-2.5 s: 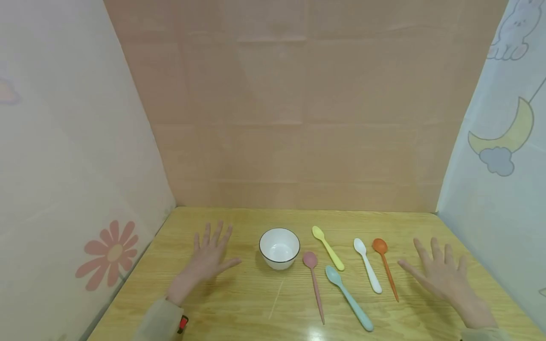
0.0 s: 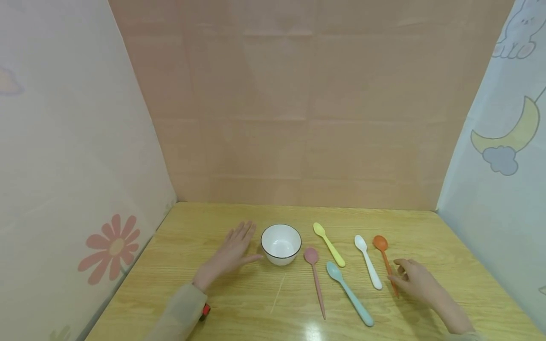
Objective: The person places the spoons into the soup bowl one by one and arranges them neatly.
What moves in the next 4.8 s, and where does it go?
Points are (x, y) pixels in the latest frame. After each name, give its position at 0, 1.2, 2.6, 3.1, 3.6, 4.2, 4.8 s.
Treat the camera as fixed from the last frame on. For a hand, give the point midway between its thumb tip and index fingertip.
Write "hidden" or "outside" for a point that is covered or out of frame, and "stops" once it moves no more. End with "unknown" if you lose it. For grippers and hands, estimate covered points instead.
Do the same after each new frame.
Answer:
orange spoon: (386, 263) (386, 263) (386, 262) (385, 262) (387, 262) (388, 256) (385, 249)
left hand: (262, 243) (270, 243) stops
right hand: (398, 273) (397, 277) (404, 281) (403, 282) (407, 282) (410, 274) (406, 266)

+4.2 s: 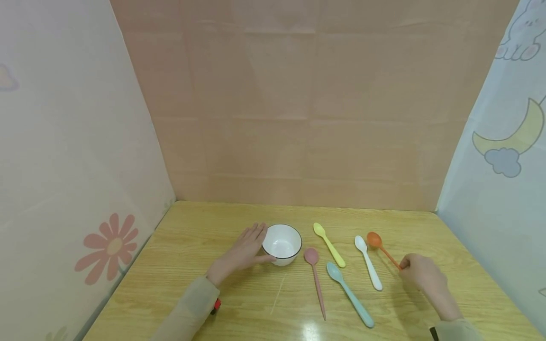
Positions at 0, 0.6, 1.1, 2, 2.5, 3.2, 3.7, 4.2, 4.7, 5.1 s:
orange spoon: (389, 257) (386, 250) (377, 245) (358, 238) (347, 234) (332, 231) (326, 230) (317, 230) (310, 232) (305, 235)
right hand: (410, 276) (407, 267) (398, 261) (378, 252) (368, 248) (353, 245) (345, 243) (337, 243) (331, 243) (327, 245)

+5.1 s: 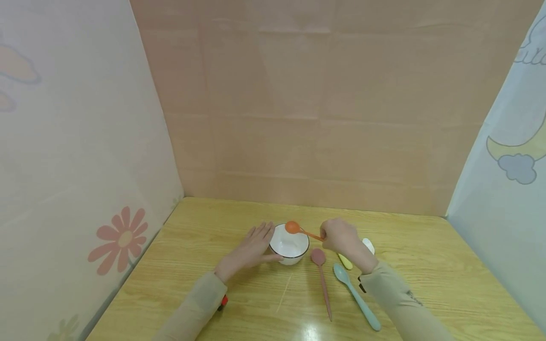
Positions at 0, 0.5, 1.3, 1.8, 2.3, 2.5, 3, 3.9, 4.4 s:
orange spoon: (312, 235) (307, 240) (302, 246) stops
right hand: (334, 246) (327, 250) (323, 257) (320, 256) (321, 255) (322, 254) (326, 249) (346, 249) (359, 255)

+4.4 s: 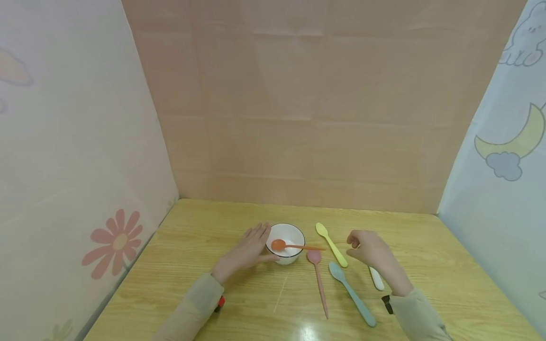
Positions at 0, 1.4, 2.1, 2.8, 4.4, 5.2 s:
white spoon: (371, 263) (371, 263) (371, 263) (370, 262) (371, 262) (368, 249)
right hand: (354, 253) (381, 269) (382, 276) (380, 278) (386, 279) (387, 266)

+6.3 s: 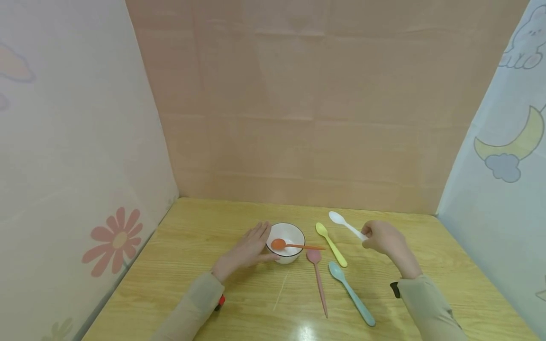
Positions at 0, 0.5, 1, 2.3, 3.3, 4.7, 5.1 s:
white spoon: (352, 228) (342, 226) (332, 224) (309, 226) (298, 235) (297, 241) (297, 241)
right hand: (372, 243) (363, 240) (354, 238) (331, 237) (322, 240) (316, 245) (315, 245)

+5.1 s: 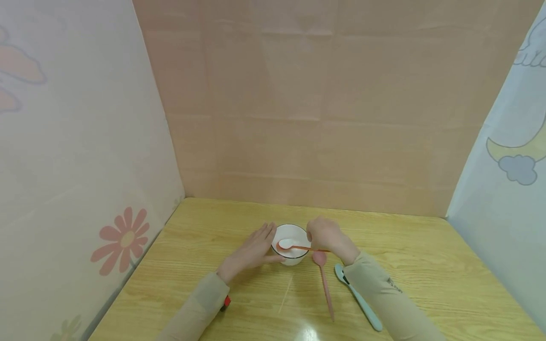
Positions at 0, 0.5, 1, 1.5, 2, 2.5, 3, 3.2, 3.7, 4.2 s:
right hand: (321, 247) (322, 246) (329, 243) (337, 245) (343, 246) (347, 250) (350, 253) (351, 253) stops

